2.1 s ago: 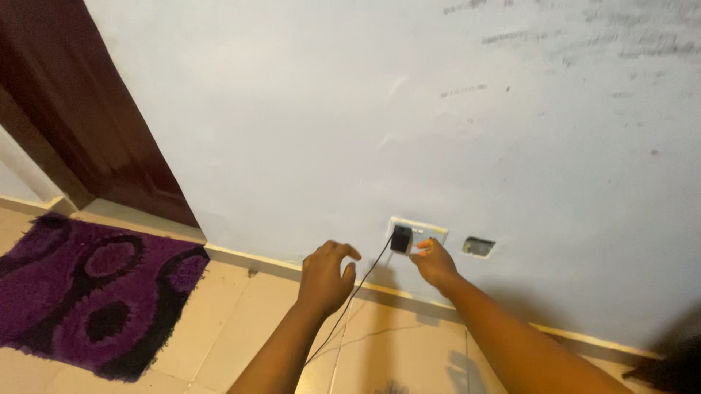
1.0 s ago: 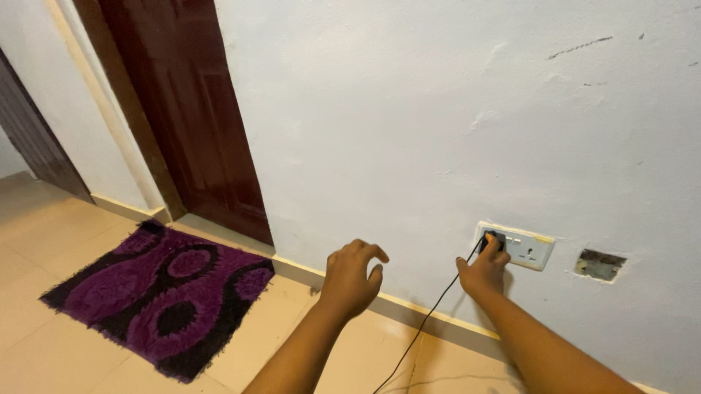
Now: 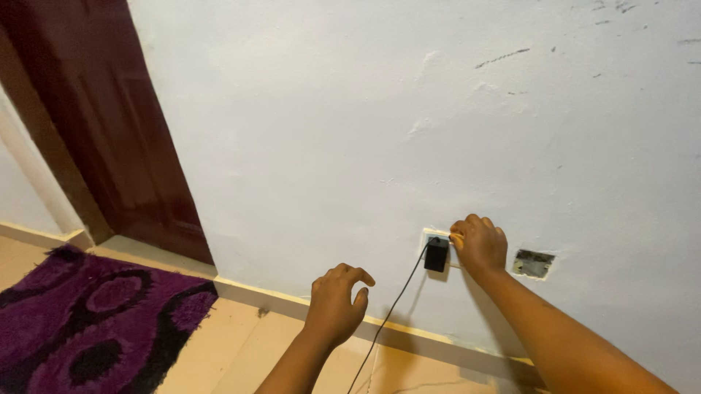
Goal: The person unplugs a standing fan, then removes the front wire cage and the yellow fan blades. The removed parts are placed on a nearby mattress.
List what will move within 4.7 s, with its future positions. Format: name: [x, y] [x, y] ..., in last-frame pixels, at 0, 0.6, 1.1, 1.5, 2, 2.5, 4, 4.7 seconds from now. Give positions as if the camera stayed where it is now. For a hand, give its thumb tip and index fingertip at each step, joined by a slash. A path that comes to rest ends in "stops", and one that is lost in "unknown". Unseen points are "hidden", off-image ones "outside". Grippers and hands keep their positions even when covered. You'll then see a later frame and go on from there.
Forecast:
black power adapter with cord: [436, 255] [436, 255] [436, 255] [436, 255] [436, 255] [435, 244] [429, 253] [416, 273]
left hand: [363, 292]/[370, 284] [379, 293]/[386, 287] [399, 283]/[406, 273] [392, 269]/[398, 257] [396, 268]/[401, 255] [388, 268]/[393, 258] [378, 257]/[384, 248] [394, 276]/[397, 271]
right hand: [451, 238]/[453, 233] [448, 242]/[452, 239] [453, 237]/[457, 239] [462, 237]/[460, 240] [467, 234]/[464, 239] [427, 255]/[448, 245] [407, 262]/[434, 255] [414, 279]/[415, 273]

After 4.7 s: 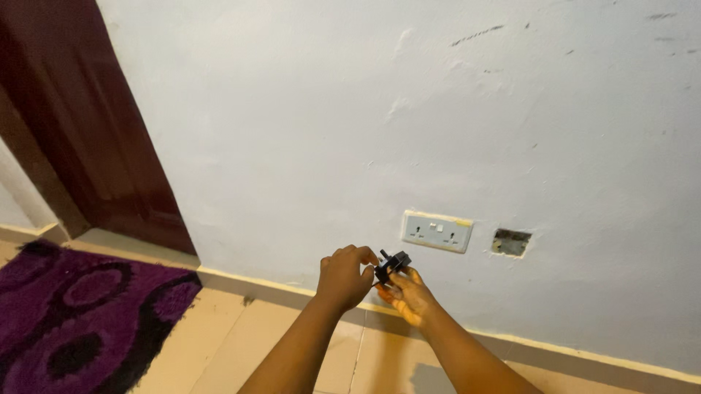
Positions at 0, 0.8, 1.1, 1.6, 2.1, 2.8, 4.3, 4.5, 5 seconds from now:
black power adapter with cord: [392, 267] [363, 272] [358, 305] [361, 283] [366, 287] [362, 288] [356, 285] [346, 277] [314, 269]
left hand: [370, 270]/[373, 266] [350, 265]/[350, 273] [348, 262]/[350, 272] [350, 253]/[352, 263] [352, 256]/[352, 265] [351, 255]/[351, 264] [340, 243]/[341, 254] [339, 238]/[338, 251] [309, 221]/[313, 231]
right hand: [394, 273]/[395, 267] [383, 267]/[383, 265] [421, 228]/[424, 222] [413, 227]/[419, 223] [414, 224]/[418, 215] [423, 217]/[424, 220] [404, 206]/[405, 211] [381, 218]/[376, 223] [334, 232]/[337, 249]

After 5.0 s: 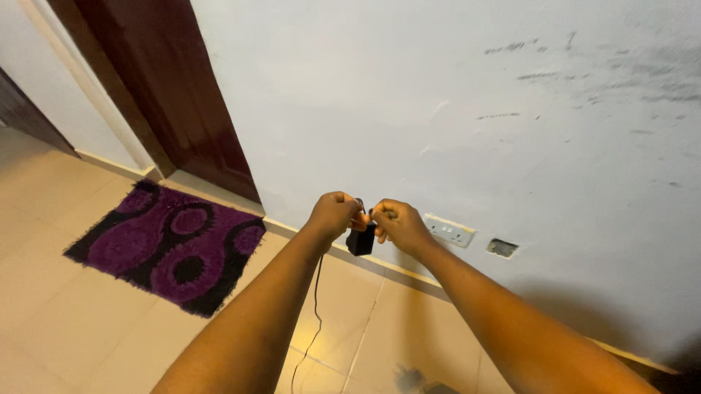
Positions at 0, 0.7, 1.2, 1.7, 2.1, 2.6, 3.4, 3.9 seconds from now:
black power adapter with cord: [361, 240] [345, 235] [327, 315] outside outside outside outside outside
left hand: [357, 202]/[359, 209] [333, 204]/[357, 201] [281, 344]/[306, 320] outside outside outside outside outside
right hand: [373, 212]/[374, 222] [362, 169]/[334, 191] [313, 275]/[318, 242] [236, 339]/[243, 329] outside outside [314, 354]/[310, 350] [332, 347]/[328, 349]

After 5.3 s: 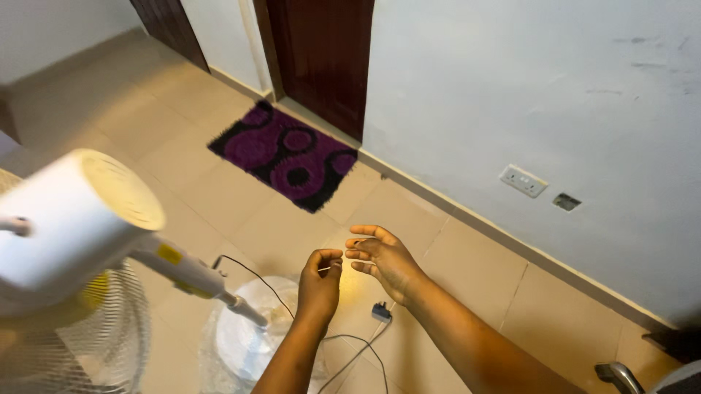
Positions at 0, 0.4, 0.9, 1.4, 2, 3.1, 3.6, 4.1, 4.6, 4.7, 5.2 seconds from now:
white standing fan with yellow blades: [99, 268] [99, 268] [99, 268] [65, 288] [157, 274] [290, 231] [341, 212] [400, 210] [400, 224] [401, 226] [398, 232]
left hand: [338, 262]/[340, 256] [331, 241]/[334, 235] [282, 191]/[288, 180] [142, 175]/[153, 160] [65, 139]/[86, 130] [96, 122]/[132, 108] [275, 60]/[289, 55] [396, 122]/[407, 101] [348, 141]/[358, 123] [341, 145]/[350, 134] [307, 144]/[319, 134]
right hand: [360, 242]/[352, 232] [347, 229]/[335, 219] [302, 210]/[290, 198] [108, 248]/[114, 252] [70, 261]/[99, 219] [280, 169]/[277, 173] [342, 139]/[339, 141] [420, 148]/[410, 149] [428, 161]/[418, 155] [440, 148]/[428, 148] [392, 157]/[401, 142]

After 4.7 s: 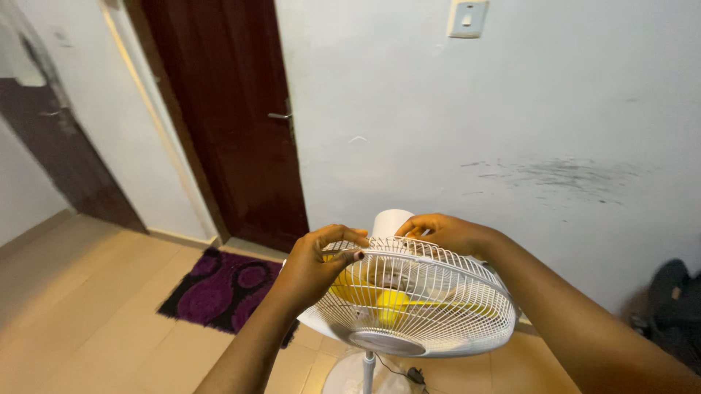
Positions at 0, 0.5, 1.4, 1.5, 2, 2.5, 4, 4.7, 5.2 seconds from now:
white standing fan with yellow blades: [392, 301] [367, 307] [393, 314] [395, 314] [392, 321] [381, 311] [374, 304] [377, 302] [391, 314]
left hand: [362, 256]/[364, 249] [332, 260]/[338, 252] [317, 273]/[321, 268] [314, 274]/[320, 267] [313, 277]/[318, 277] [314, 282]/[316, 281] [374, 312]/[374, 239] [423, 313]/[426, 246] [418, 304]/[420, 241]
right hand: [409, 240]/[400, 241] [394, 256]/[394, 246] [448, 281]/[446, 255] [433, 282]/[432, 254] [386, 291]/[393, 258] [372, 310]/[386, 257] [425, 264]/[427, 246] [475, 269]/[473, 258] [482, 272]/[481, 262]

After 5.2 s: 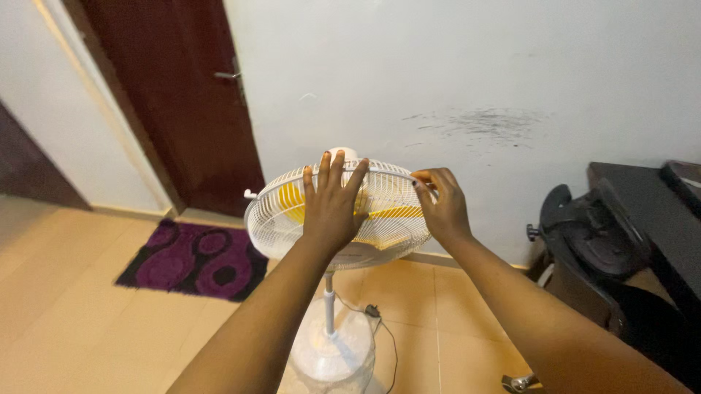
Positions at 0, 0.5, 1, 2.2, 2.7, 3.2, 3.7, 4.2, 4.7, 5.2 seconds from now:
white standing fan with yellow blades: [342, 221] [344, 220] [349, 220] [343, 220] [346, 222] [344, 220] [359, 220] [339, 222] stops
left hand: [366, 218]/[364, 162] [356, 218]/[368, 163] [345, 216]/[361, 162] [370, 210]/[376, 163] [372, 209]/[378, 163] [371, 211]/[375, 164] [374, 209]/[377, 159] [313, 217]/[265, 213] [310, 261]/[311, 260] [333, 265]/[342, 262]
right hand: [416, 183]/[415, 177] [434, 197]/[433, 188] [434, 205]/[432, 193] [414, 197]/[413, 197] [415, 196]/[413, 196] [427, 198]/[419, 197] [424, 221]/[415, 215] [413, 242]/[408, 230] [415, 250]/[408, 242] [413, 241]/[408, 241]

